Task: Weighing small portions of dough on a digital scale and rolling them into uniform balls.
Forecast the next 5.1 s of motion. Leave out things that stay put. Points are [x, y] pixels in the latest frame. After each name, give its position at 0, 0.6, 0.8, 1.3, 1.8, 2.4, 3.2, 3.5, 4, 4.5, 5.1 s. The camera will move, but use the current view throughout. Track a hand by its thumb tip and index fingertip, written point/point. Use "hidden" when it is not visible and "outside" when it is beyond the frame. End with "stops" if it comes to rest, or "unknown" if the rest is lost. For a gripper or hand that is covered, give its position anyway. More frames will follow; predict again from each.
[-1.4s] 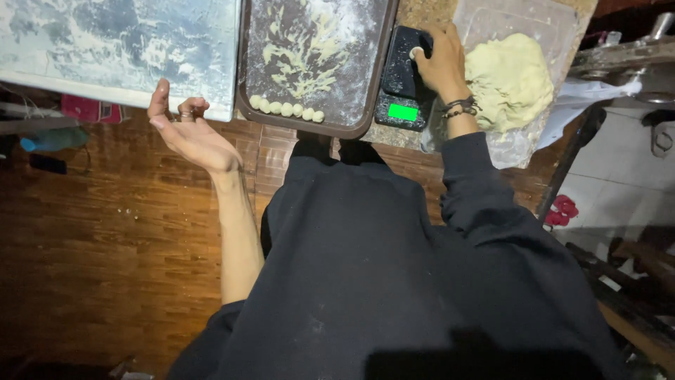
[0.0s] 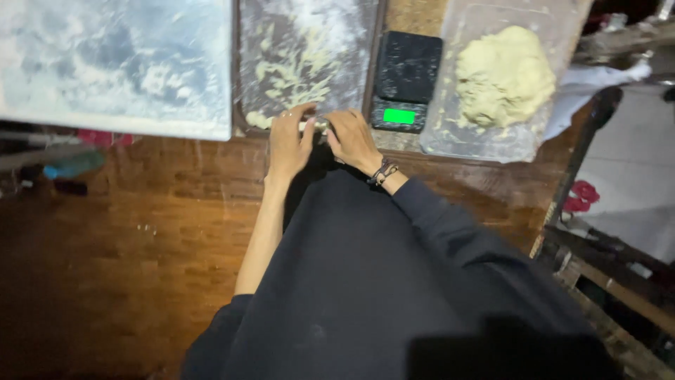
small ragged dough piece: hidden hidden hidden [503, 67] [413, 66] [408, 72] stops
tiny pinch of dough: hidden hidden hidden hidden hidden hidden hidden hidden [483, 78] [452, 77] [414, 76]
left hand: [312, 118]/[314, 105] [337, 130]/[342, 117] [346, 114]/[345, 103] [374, 90]/[373, 80] [368, 91]/[370, 81] [356, 92]/[356, 81] [376, 101]/[376, 90] [391, 102]/[392, 91] [407, 108]/[408, 97] [390, 101]/[392, 90] [355, 106]/[357, 96]
right hand: [330, 128]/[327, 116] [457, 76]/[478, 60] [471, 71]/[478, 64] [505, 58]/[503, 58] [427, 62]/[423, 59] [416, 73]/[418, 68] [435, 67]/[428, 68] [481, 72]/[489, 69] [481, 81]/[484, 77] [458, 79]/[451, 72] [417, 78]/[413, 75]

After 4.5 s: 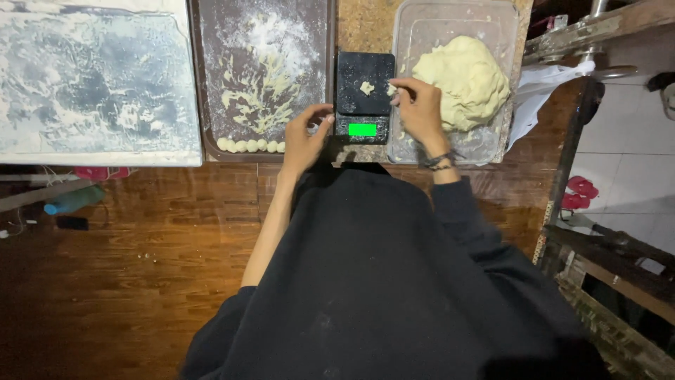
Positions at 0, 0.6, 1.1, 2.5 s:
tiny pinch of dough: [391, 90] [365, 91] hidden hidden
left hand: [333, 117]/[334, 107] [301, 124]/[302, 115] [303, 132]/[305, 122] [385, 106]/[387, 100]
right hand: [397, 91]/[390, 85] [369, 93]/[364, 91] [423, 93]/[429, 82] [387, 98]/[390, 99]

